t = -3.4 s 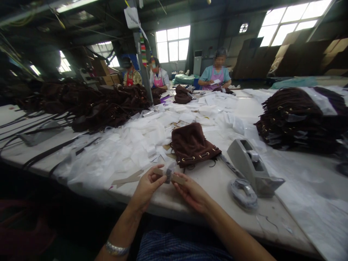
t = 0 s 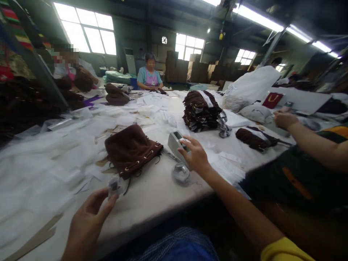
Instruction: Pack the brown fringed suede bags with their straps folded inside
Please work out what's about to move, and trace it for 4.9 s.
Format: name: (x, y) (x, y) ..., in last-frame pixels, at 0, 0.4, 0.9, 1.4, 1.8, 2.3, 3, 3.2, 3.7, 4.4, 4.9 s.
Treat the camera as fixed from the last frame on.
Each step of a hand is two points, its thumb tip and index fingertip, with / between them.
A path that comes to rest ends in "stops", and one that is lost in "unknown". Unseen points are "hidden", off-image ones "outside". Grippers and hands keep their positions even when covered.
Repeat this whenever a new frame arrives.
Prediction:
plastic-wrapped coiled strap: (115, 186) (117, 188) (116, 188) (115, 190) (111, 192) (112, 191) (116, 192) (115, 193) (120, 195) (116, 197) (122, 199)
left hand: (116, 195)/(110, 190) (118, 197)/(111, 194) (118, 196)/(110, 196) (116, 196)/(113, 191) (116, 201)/(114, 194) (115, 204)/(116, 195) (117, 205)/(116, 198) (115, 204)/(114, 196) (119, 206)/(115, 198) (118, 205)/(111, 200) (125, 207)/(115, 203)
right hand: (177, 150)/(176, 145) (193, 146)/(191, 151) (198, 156)/(197, 158) (174, 179)/(171, 176) (116, 202)/(110, 177) (116, 201)/(112, 179) (134, 190)/(127, 177) (133, 188)/(131, 188) (131, 198)/(131, 202) (140, 193)/(136, 185) (130, 202)/(130, 192)

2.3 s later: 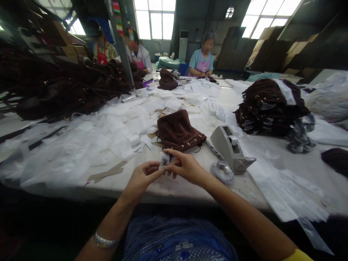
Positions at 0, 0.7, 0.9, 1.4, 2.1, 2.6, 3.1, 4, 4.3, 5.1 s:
brown fringed suede bag: (179, 130) (179, 130) (179, 130) (179, 130) (179, 130) (179, 130) (179, 130) (175, 128) (188, 138) (176, 126)
plastic-wrapped coiled strap: (165, 160) (166, 163) (164, 163) (167, 166) (162, 167) (167, 169) (165, 167) (152, 163) (149, 153) (141, 134)
left hand: (164, 171)/(163, 165) (169, 173)/(165, 167) (167, 171)/(164, 165) (169, 175)/(165, 167) (168, 173)/(161, 167) (173, 177)/(164, 170) (168, 176)/(160, 171) (140, 154)/(148, 152) unknown
right hand: (166, 170)/(163, 151) (180, 168)/(175, 153) (182, 166)/(179, 164) (179, 172)/(177, 176) (187, 172)/(183, 164) (179, 176)/(177, 168) (170, 173)/(172, 164) (194, 128)/(185, 126) (183, 110)/(179, 111) (204, 136)/(199, 129)

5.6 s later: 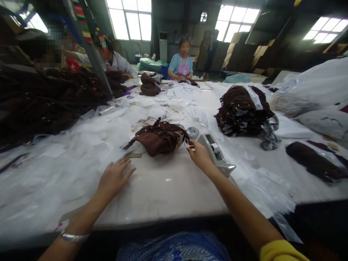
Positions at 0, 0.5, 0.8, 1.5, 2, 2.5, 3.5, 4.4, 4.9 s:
brown fringed suede bag: (162, 138) (164, 149) (168, 174) (169, 174) (168, 173) (168, 185) (168, 186) (170, 188) (170, 183)
brown paper tag: (174, 145) (174, 145) (174, 145) (150, 100) hidden hidden hidden hidden hidden
left hand: (137, 169)/(136, 162) (158, 156)/(147, 146) (148, 199)/(142, 175) (156, 94)/(151, 92) (154, 203)/(151, 189) (148, 201)/(146, 194) (161, 176)/(165, 164) (160, 170)/(168, 164) (160, 167)/(166, 162)
right hand: (188, 148)/(186, 141) (182, 154)/(186, 142) (192, 187)/(191, 170) (191, 187)/(191, 170) (190, 183)/(190, 171) (194, 192)/(190, 189) (187, 209)/(177, 212) (177, 160)/(174, 160) (182, 159)/(180, 159)

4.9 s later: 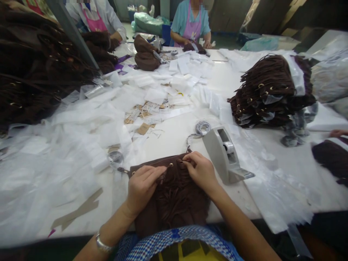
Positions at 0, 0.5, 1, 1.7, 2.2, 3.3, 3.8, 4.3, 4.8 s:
brown fringed suede bag: (171, 194) (172, 193) (169, 187) (170, 191) (172, 194) (169, 189) (166, 188) (164, 187) (161, 186)
left hand: (159, 175)/(166, 169) (160, 178)/(170, 171) (172, 205)/(182, 193) (177, 158)/(179, 160) (189, 157)/(196, 154) (162, 185)/(164, 180) unknown
right hand: (186, 162)/(184, 162) (195, 160)/(190, 154) (178, 184)/(174, 171) (177, 207)/(168, 206) (182, 215)/(172, 215) (180, 160)/(170, 151) (161, 98)/(164, 96) (164, 92)/(164, 93) (197, 201)/(192, 194)

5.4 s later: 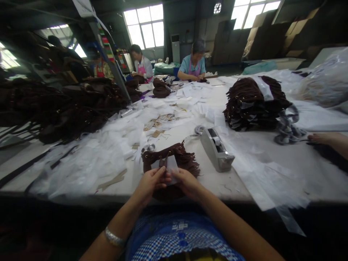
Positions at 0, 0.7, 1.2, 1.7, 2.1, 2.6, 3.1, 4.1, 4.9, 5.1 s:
small white wrapping sheet: (166, 170) (162, 168) (164, 174) (165, 175) (159, 174) (157, 171) (159, 166) (158, 175) stops
left hand: (166, 168)/(168, 172) (165, 172)/(169, 176) (158, 174)/(161, 180) (164, 170)/(162, 167) (163, 170)/(161, 167) (155, 170)/(157, 165) (160, 175)/(160, 164) (161, 173)/(157, 170) stops
right hand: (170, 171)/(167, 172) (167, 165)/(166, 169) (167, 167)/(166, 170) (170, 167)/(165, 168) (167, 171)/(163, 169) (161, 167)/(161, 176) (162, 167)/(159, 174) (214, 151)/(212, 145) (232, 159)/(231, 161) (229, 160)/(229, 163)

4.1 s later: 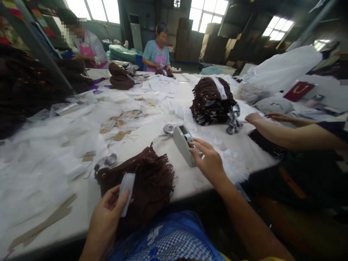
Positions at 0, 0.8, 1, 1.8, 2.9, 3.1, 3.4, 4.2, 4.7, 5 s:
left hand: (131, 190)/(125, 185) (131, 191)/(125, 186) (130, 191)/(125, 185) (126, 195)/(125, 185) (127, 191)/(127, 183) (128, 191)/(126, 182) (129, 191)/(125, 182) (129, 196)/(126, 183) (128, 201)/(125, 183) (125, 202)/(126, 184)
right hand: (188, 151)/(186, 145) (203, 156)/(202, 157) (201, 157)/(201, 158) (123, 183)/(131, 188) (139, 179)/(133, 179) (187, 154)/(186, 147) (200, 146)/(196, 150) (192, 165)/(193, 165) (123, 196)/(132, 199) (126, 195)/(134, 200)

